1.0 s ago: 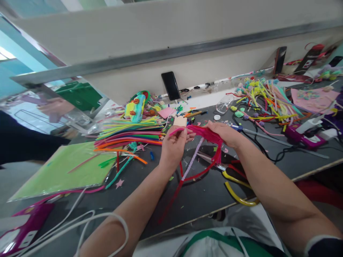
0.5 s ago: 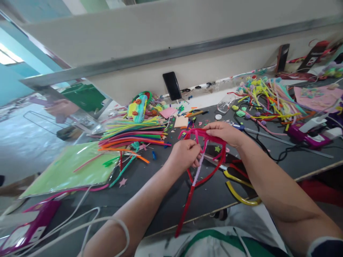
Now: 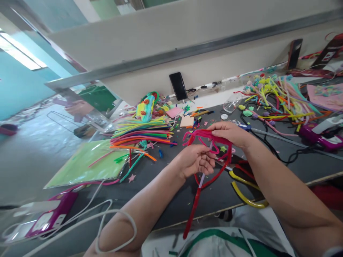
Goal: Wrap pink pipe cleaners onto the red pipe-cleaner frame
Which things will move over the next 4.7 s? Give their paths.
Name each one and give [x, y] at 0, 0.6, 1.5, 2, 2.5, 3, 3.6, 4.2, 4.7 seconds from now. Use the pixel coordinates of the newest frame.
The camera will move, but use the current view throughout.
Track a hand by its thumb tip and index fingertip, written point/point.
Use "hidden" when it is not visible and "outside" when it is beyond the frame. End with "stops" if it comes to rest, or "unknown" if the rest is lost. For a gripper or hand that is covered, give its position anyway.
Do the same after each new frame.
red pipe-cleaner frame: [209, 161] [206, 162] [207, 168] [206, 163] [207, 162] [207, 163] [207, 161] [208, 164] [209, 165]
pink pipe cleaner: [209, 141] [203, 141] [195, 140] [200, 136] [201, 135] [199, 135] [198, 133] [200, 136] [197, 136]
left hand: [208, 150]/[214, 157] [201, 141]/[204, 143] [189, 127]/[189, 132] [183, 120]/[193, 129] [202, 140]/[200, 138] [195, 131]/[195, 131] [193, 132]/[193, 132] [199, 136]/[193, 137] [198, 136]/[192, 138]
right hand: [211, 134]/[206, 134] [208, 147]/[202, 136] [207, 148]/[201, 140] [210, 144]/[203, 133] [210, 142]/[203, 132] [210, 143]/[203, 132] [210, 141]/[204, 132] [209, 143]/[201, 136] [205, 141]/[200, 139]

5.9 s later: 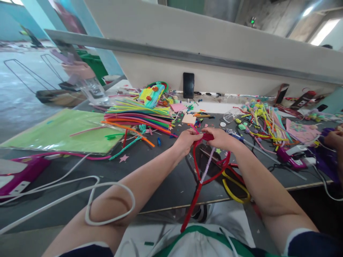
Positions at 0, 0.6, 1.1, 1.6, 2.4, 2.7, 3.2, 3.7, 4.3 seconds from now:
red pipe-cleaner frame: [208, 161] [209, 161] [210, 159] [211, 158] [211, 158] [211, 157] [213, 158] [216, 161] [215, 160]
pink pipe cleaner: [204, 134] [203, 135] [202, 134] [204, 134] [203, 134] [206, 136] [208, 139] [208, 141] [210, 141]
left hand: [205, 135]/[198, 136] [204, 135]/[198, 136] [205, 135]/[200, 137] [205, 138]/[202, 136] [202, 132]/[200, 133] [208, 137]/[207, 140] [202, 137]/[207, 134] [207, 132]/[209, 143] [208, 136]/[208, 143]
right hand: [208, 143]/[201, 132] [206, 140]/[201, 135] [205, 139]/[204, 137] [205, 137]/[205, 137] [206, 136]/[206, 137] [207, 135]/[206, 136] [208, 136]/[207, 136] stops

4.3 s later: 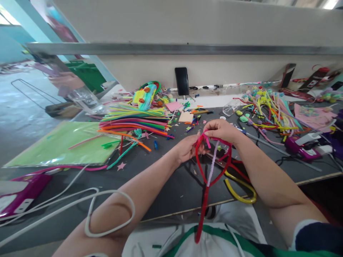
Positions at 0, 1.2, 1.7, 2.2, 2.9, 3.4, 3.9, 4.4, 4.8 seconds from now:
red pipe-cleaner frame: [213, 161] [214, 163] [213, 164] [215, 167] [215, 168] [217, 167] [217, 165] [206, 147] [205, 144]
pink pipe cleaner: [207, 140] [198, 141] [197, 141] [200, 144] [207, 143] [212, 142] [216, 141] [204, 123] [201, 120]
left hand: [204, 135]/[205, 142] [201, 137]/[197, 142] [195, 137]/[193, 142] [201, 143]/[200, 148] [201, 146]/[200, 147] [203, 141]/[199, 146] [206, 141]/[203, 145] [192, 127]/[190, 131] [189, 126]/[188, 130]
right hand: [205, 135]/[205, 135] [206, 137]/[204, 137] [204, 140]/[202, 140] [204, 143]/[202, 143] [205, 143]/[204, 144] [204, 137]/[205, 140] [205, 136]/[208, 141] [221, 107]/[212, 118] [207, 120]/[208, 121]

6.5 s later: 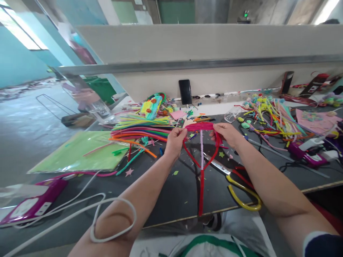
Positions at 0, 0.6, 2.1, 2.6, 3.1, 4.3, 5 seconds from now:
red pipe-cleaner frame: [202, 148] [212, 161] [218, 174] [219, 176] [220, 177] [206, 149] [204, 150]
pink pipe cleaner: [199, 126] [210, 138] [204, 150] [210, 151] [220, 154] [201, 128] [200, 129]
left hand: [187, 129]/[186, 132] [201, 138]/[200, 142] [206, 143]/[206, 147] [209, 147]/[209, 153] [209, 152]/[205, 157] unknown
right hand: [212, 125]/[212, 130] [213, 131]/[210, 128] [213, 146]/[208, 148] [213, 147]/[205, 144] [214, 148]/[206, 142] [214, 122]/[214, 130] [211, 130]/[212, 132]

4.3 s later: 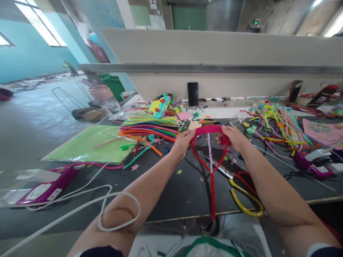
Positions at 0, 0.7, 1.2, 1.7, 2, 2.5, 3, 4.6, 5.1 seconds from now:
red pipe-cleaner frame: [210, 151] [208, 152] [208, 157] [208, 159] [207, 160] [208, 159] [205, 165] [191, 160] [191, 155]
pink pipe cleaner: [207, 130] [206, 131] [207, 136] [204, 138] [206, 139] [205, 140] [202, 143] [181, 140] [183, 133]
scissors with yellow and red handles: [235, 180] [235, 180] [235, 180] [235, 180] [235, 180] [235, 180] [235, 180] [236, 181] [244, 171]
right hand: [221, 126]/[219, 133] [217, 132]/[217, 135] [212, 136]/[211, 135] [211, 138]/[211, 137] [216, 133]/[213, 137] [216, 147]/[215, 145] [214, 147]/[207, 133] [248, 196]/[236, 176] [245, 178]/[236, 164]

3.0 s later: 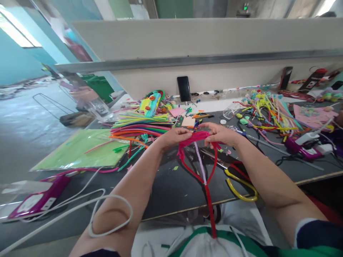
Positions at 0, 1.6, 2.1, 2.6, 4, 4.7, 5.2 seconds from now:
red pipe-cleaner frame: [200, 158] [183, 156] [182, 151] [183, 147] [196, 156] [197, 159] [200, 156]
pink pipe cleaner: [195, 137] [172, 137] [172, 129] [172, 122] [182, 139] [182, 141] [184, 138]
scissors with yellow and red handles: [231, 171] [231, 171] [238, 161] [242, 172] [234, 168] [234, 167] [239, 152]
left hand: [193, 135]/[194, 137] [186, 134]/[191, 134] [179, 124]/[183, 126] [178, 122]/[181, 119] [203, 135]/[197, 136] [204, 136]/[199, 137] [199, 136]/[198, 134]
right hand: [206, 140]/[199, 127] [243, 184]/[231, 167] [239, 167]/[230, 155] [233, 179]/[231, 163] [227, 170]/[224, 164] [222, 165]/[224, 166] [230, 152]/[226, 147]

